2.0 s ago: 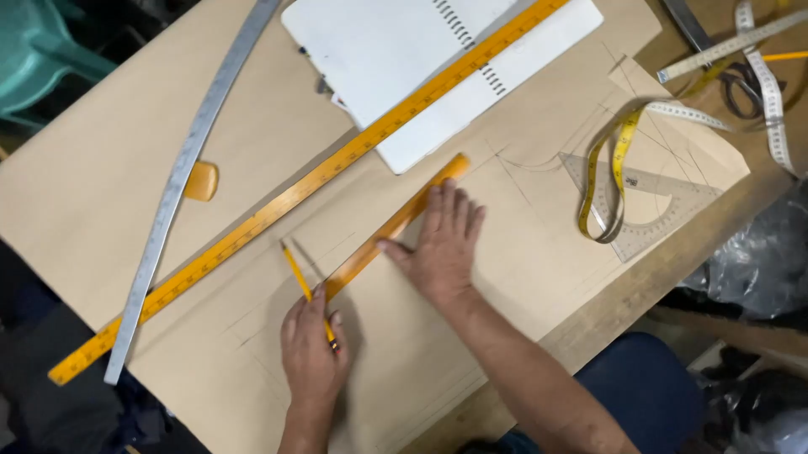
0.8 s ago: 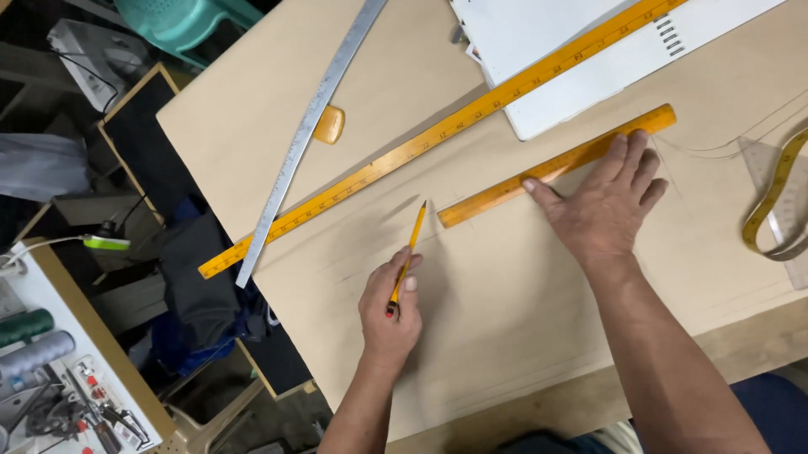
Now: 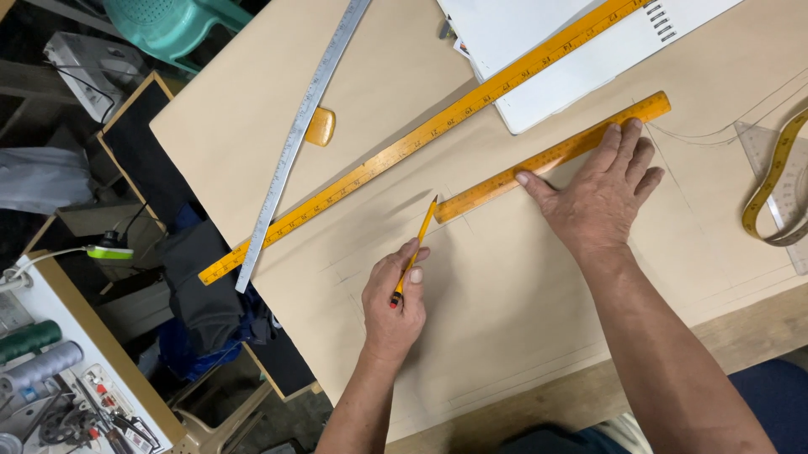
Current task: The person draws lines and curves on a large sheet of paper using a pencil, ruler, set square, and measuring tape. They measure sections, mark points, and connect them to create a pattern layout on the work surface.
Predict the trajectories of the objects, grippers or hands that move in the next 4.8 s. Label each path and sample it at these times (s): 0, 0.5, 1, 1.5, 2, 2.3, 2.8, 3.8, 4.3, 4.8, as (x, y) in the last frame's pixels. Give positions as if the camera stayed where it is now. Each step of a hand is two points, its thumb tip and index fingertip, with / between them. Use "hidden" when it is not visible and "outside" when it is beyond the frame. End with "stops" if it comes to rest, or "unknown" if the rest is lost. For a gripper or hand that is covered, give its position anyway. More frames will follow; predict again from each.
short orange wooden ruler: (553, 158) (552, 159) (545, 165) (557, 160) (658, 211) (676, 189) (701, 196) (514, 231) (492, 266) (492, 266)
yellow pencil with red eraser: (415, 250) (433, 236) (599, 113) (364, 274) (479, 374) (621, 313) (613, 261) (490, 280) (568, 256) (580, 246)
yellow and white measuring tape: (776, 183) (776, 183) (776, 183) (776, 183) (776, 183) outside outside outside hidden hidden
left hand: (417, 271)/(418, 244) (434, 251)/(436, 228) (624, 104)/(624, 98) (396, 282)/(385, 282) (476, 390)/(491, 381) (667, 349)/(650, 309) (663, 330)/(676, 267) (526, 333)/(521, 298) (577, 295)/(559, 281) (633, 281)/(603, 263)
right hand: (515, 174)/(621, 128) (520, 173)/(625, 128) (539, 193)/(619, 133) (532, 180)/(621, 134) (643, 231)/(707, 138) (682, 219)/(691, 112) (739, 215)/(757, 131) outside unknown

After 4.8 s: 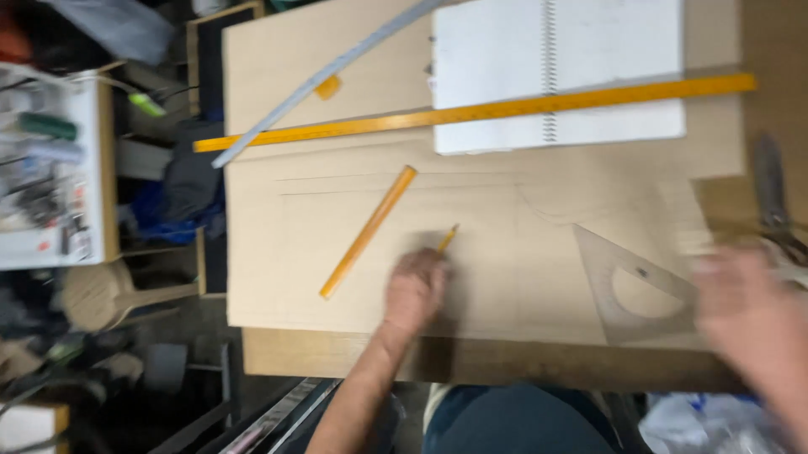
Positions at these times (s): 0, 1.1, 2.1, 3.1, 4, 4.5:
yellow and white measuring tape: hidden hidden (761, 258) (709, 243) (696, 238) (686, 238)
clear plastic set square: (638, 293) (788, 276) (770, 255) stops
right hand: (685, 279)/(675, 267) (743, 309)/(764, 282) (629, 275)/(622, 281) (666, 242)/(664, 234) (670, 237)/(670, 226) (665, 224)/(664, 214)

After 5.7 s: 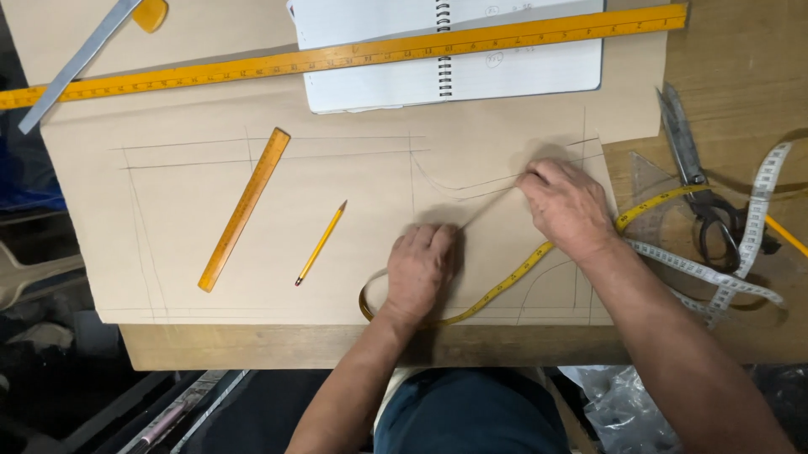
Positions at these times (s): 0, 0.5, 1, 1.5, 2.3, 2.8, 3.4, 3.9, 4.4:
yellow and white measuring tape: (543, 250) (538, 254) (529, 260) (544, 246) (543, 241) (536, 242) (541, 242) (548, 243) (596, 254)
left hand: (448, 238)/(452, 232) (431, 207)/(435, 204) (431, 210)/(435, 208) (415, 210)/(418, 208) (406, 174)/(411, 177) (398, 171)/(402, 172) (400, 139)/(405, 142) (400, 150)/(403, 149) (439, 230)/(437, 225)
right hand: (525, 185)/(525, 188) (528, 188)/(525, 187) (511, 202)/(510, 187) (463, 200)/(458, 197) (453, 205)/(455, 195) (438, 189)/(439, 190) (438, 187)/(438, 191) (437, 187)/(438, 192) (489, 215)/(486, 213)

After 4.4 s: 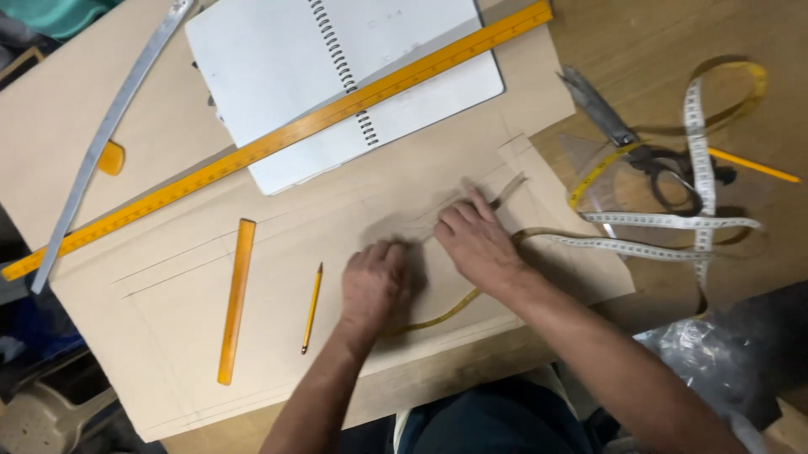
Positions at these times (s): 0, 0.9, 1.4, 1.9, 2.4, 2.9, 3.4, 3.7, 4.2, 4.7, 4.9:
yellow and white measuring tape: (555, 238) (594, 236) (588, 237) (573, 237) (541, 245) (566, 220) (552, 218) (550, 216) (549, 219) stops
left hand: (404, 263)/(401, 259) (521, 156)/(522, 158) (521, 155)/(522, 160) (481, 230)/(478, 223) (393, 240)/(405, 238) (402, 231)/(406, 235) (371, 241)/(366, 237) (354, 220)/(359, 218) (352, 218)/(359, 217) (335, 208)/(342, 206) (337, 200)/(345, 198)
right hand: (446, 234)/(444, 233) (543, 150)/(536, 134) (535, 148)/(535, 143) (530, 150)/(535, 148) (536, 152)/(528, 150) (441, 214)/(431, 203) (427, 219)/(423, 217) (425, 218)/(423, 217) (395, 221)/(394, 211) (392, 215)/(398, 217) (392, 216)/(397, 218)

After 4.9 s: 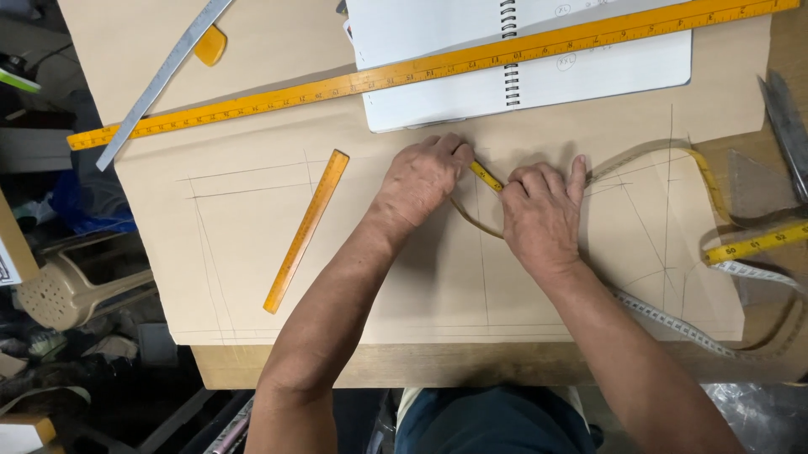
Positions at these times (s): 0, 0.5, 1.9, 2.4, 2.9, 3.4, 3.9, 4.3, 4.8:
yellow pencil with red eraser: hidden hidden (419, 298) (590, 368) outside outside (648, 275) (579, 319) (592, 358)
yellow and white measuring tape: (710, 246) (712, 253) outside outside outside outside outside outside outside
left hand: (449, 159)/(459, 159) (457, 160)/(465, 154) (398, 346)/(400, 331) (574, 421)/(577, 408) (455, 350)/(447, 318) (468, 355)/(464, 324) (652, 302)/(665, 275) (413, 234)/(422, 213) (571, 361)/(565, 350)
right hand: (505, 192)/(511, 197) (504, 193)/(510, 197) outside (624, 383)/(617, 376) outside outside (735, 336)/(707, 304) (623, 370)/(598, 358) (633, 386)/(609, 365)

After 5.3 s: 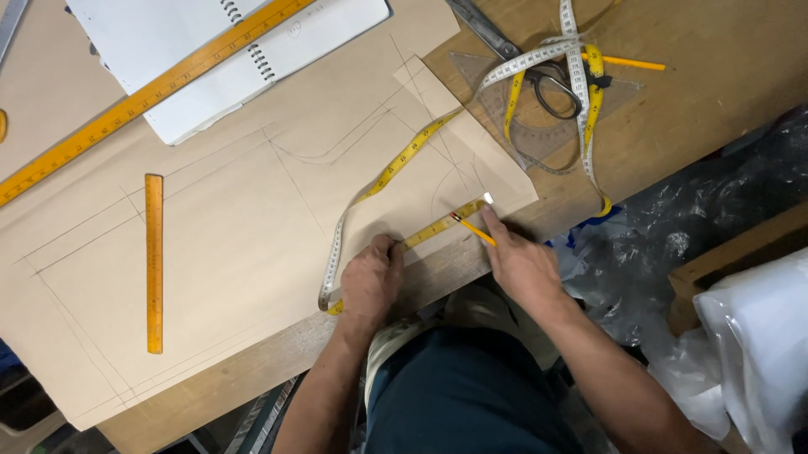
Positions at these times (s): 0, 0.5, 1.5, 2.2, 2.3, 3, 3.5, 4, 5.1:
yellow pencil with red eraser: (478, 233) (469, 227) (482, 263) (523, 262) (532, 259) (547, 257) (557, 128) (582, 51) (601, 261)
yellow and white measuring tape: (467, 103) (464, 104) (447, 111) (452, 110) (455, 106) (581, 45) outside outside outside
clear plastic set square: (533, 105) (533, 105) (533, 105) (533, 105) (533, 105) (533, 105) (514, 113) (540, 103) (587, 198)
large metal scissors: (515, 57) (515, 57) (515, 57) (515, 57) (515, 57) (515, 57) (509, 45) (526, 14) outside
plain yellow pencil: (629, 63) (629, 63) (629, 63) (629, 63) (629, 63) (629, 63) (629, 63) (654, 3) outside
left hand: (400, 249)/(392, 250) (401, 247)/(388, 251) (397, 245)/(387, 249) (391, 247)/(385, 248) (380, 245)/(373, 240) (560, 99)/(540, 84) (486, 100)/(487, 84) (511, 62)/(512, 51) (550, 160)/(580, 143)
right hand: (490, 247)/(483, 210) (484, 241)/(478, 203) (459, 251)/(443, 239) (488, 244)/(467, 242) (504, 241)/(484, 233) (532, 239)/(529, 215) (537, 123)/(563, 83) (564, 44)/(581, 6) (592, 243)/(606, 226)

